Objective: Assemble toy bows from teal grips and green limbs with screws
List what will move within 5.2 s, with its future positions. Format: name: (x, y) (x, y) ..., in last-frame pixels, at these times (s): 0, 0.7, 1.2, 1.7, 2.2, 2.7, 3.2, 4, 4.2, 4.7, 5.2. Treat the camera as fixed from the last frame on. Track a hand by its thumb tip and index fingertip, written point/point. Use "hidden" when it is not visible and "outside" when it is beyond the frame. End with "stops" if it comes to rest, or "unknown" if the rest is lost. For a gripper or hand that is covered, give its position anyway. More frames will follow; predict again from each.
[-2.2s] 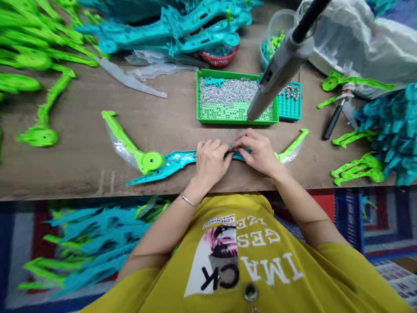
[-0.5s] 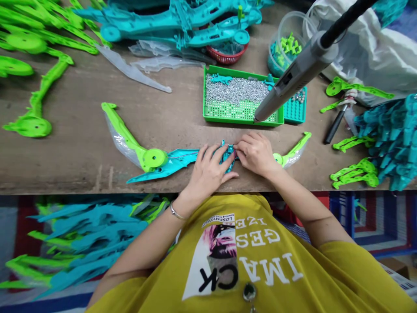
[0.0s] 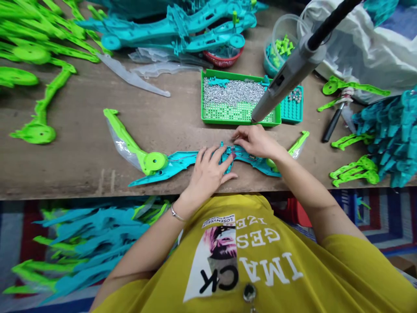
teal bow body with green limbs: (218, 156) (219, 157) (218, 156) (230, 154) (232, 152) (232, 152) (232, 151) (231, 153) (233, 152) (231, 156) (231, 151)
left hand: (233, 174)/(233, 155) (233, 173)/(234, 156) (234, 174)/(235, 156) (241, 169)/(243, 154) (242, 167)/(243, 153) (242, 167)/(243, 153) (242, 167)/(243, 153) (242, 167)/(244, 152) (241, 168)/(245, 153) (252, 198)/(254, 192) (249, 171)/(247, 158)
right hand: (237, 142)/(230, 142) (232, 152)/(230, 147) (234, 150)/(231, 147) (271, 132)/(264, 128) (270, 154)/(266, 154) (269, 155)/(262, 155) (264, 149)/(258, 144) (274, 157)/(267, 156) (267, 152)/(258, 149) (255, 155)/(245, 153) (255, 153)/(245, 150)

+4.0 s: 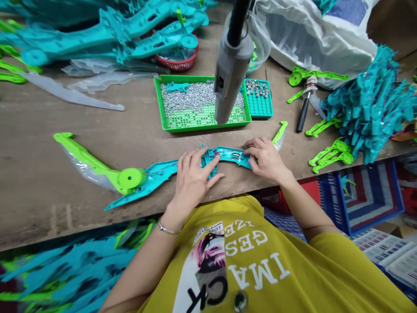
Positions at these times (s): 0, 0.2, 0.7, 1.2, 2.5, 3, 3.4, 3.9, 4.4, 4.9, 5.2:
teal bow body with green limbs: (206, 159) (208, 158) (206, 162) (206, 158) (198, 163) (205, 161) (205, 160) (205, 156) (192, 163) (223, 164) (207, 158)
teal bow cover shell: hidden hidden hidden hidden hidden hidden (138, 35) outside (59, 202) (113, 183) (269, 150)
left hand: (220, 173)/(220, 156) (220, 173)/(221, 157) (233, 203)/(233, 197) (227, 175)/(223, 162) (229, 176)/(227, 163) (231, 178)/(226, 164) (229, 178)/(225, 162) (226, 176)/(227, 160) (226, 176)/(228, 165) (224, 175)/(225, 169) (218, 173)/(223, 157)
right hand: (252, 156)/(245, 156) (242, 153)/(233, 151) (231, 157)/(221, 157) (232, 155)/(220, 154) (199, 155)/(196, 158) (107, 49)/(111, 51) (114, 15)/(115, 16) outside (90, 187)/(81, 186) (145, 174)/(124, 166) (277, 157)/(268, 145)

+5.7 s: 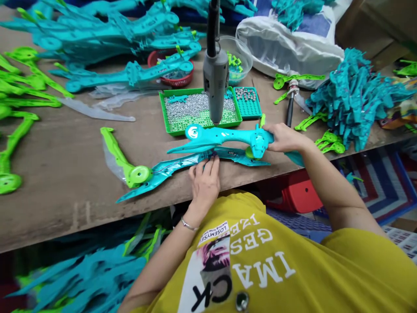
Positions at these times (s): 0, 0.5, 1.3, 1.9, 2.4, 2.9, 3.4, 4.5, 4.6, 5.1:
teal bow body with green limbs: (207, 156) (200, 159) (199, 160) (196, 159) (196, 160) (195, 160) (198, 165) (194, 163) (193, 164) (197, 159)
teal bow cover shell: (259, 141) (215, 144) (217, 147) (218, 144) (220, 145) (218, 145) (210, 146) (213, 148) (213, 148) (203, 145)
left hand: (215, 171)/(218, 156) (215, 172)/(219, 164) (217, 174)/(222, 165) (218, 174)/(221, 163) (218, 174)/(221, 163) (218, 173)/(221, 164) (222, 173)/(225, 163) (222, 175)/(225, 162) (221, 175)/(224, 163) (220, 174)/(222, 167)
right hand: (267, 146)/(262, 141) (225, 151)/(216, 137) (218, 155)/(205, 141) (212, 154)/(206, 139) (214, 154)/(206, 140) (211, 150)/(198, 139) (133, 175)/(129, 179) (146, 187)/(145, 187) (146, 187)/(143, 186) (196, 155)/(179, 141)

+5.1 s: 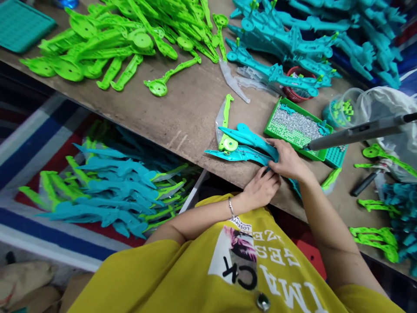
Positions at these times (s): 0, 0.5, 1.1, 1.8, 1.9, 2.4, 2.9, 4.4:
teal bow body with green limbs: (264, 161) (263, 164) (265, 167) (274, 175) (274, 175) (273, 173) (275, 172) (278, 173)
teal bow cover shell: (276, 155) (274, 162) (279, 167) (280, 168) (274, 168) stops
left hand: (275, 187)/(278, 183) (273, 187)/(277, 183) (269, 185)/(280, 179) (282, 162)/(283, 153) (286, 160)/(280, 153) (279, 171)/(277, 155) (284, 174)/(280, 161) (291, 171)/(275, 163)
right hand: (271, 160)/(266, 140) (268, 163)/(260, 148) (306, 173)/(300, 171) (283, 189)/(280, 184) (281, 188)/(278, 183) (278, 184)/(277, 175) (279, 181)/(277, 175) (316, 194)/(311, 194)

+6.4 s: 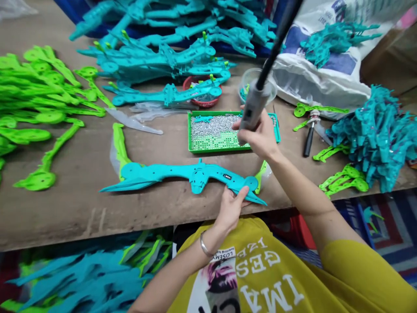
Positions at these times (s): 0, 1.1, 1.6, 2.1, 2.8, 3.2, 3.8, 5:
teal bow body with green limbs: (198, 177) (199, 178) (200, 181) (198, 182) (195, 183) (174, 195) (204, 183) (229, 192)
teal bow cover shell: (198, 175) (199, 175) (200, 179) (198, 180) (193, 180) (173, 192) (204, 181) (228, 190)
gray electric screwdriver: (254, 106) (278, 110) (308, 182) (294, 181) (263, 132) (246, 124) stops
left hand: (250, 185)/(242, 184) (252, 183)/(243, 181) (252, 183)/(244, 180) (252, 183)/(242, 181) (233, 189)/(227, 185) (93, 191)/(96, 193) (132, 192)/(139, 196) (184, 221)/(189, 228)
right hand: (229, 130)/(233, 109) (247, 118)/(247, 117) (268, 192)/(268, 180) (258, 197)/(260, 191) (239, 145)/(244, 140) (224, 174)/(223, 164) (165, 179)/(177, 175) (178, 192)/(202, 193)

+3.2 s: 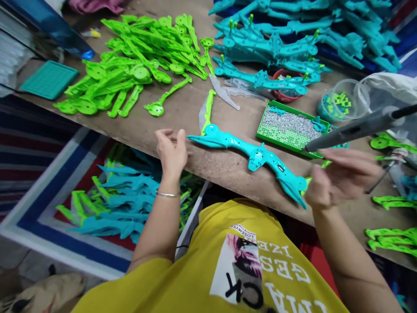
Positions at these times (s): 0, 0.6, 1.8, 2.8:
teal bow body with green limbs: (257, 159) (264, 164) (288, 181) (290, 171)
teal bow cover shell: (257, 156) (266, 162) (289, 179) (290, 169)
left hand: (189, 131)/(186, 133) (212, 144)/(210, 149) (240, 185)/(238, 192) (237, 163)/(236, 167)
right hand: (311, 161)/(323, 152) (231, 146)/(235, 148) (239, 160)/(251, 172) (301, 143)/(343, 136)

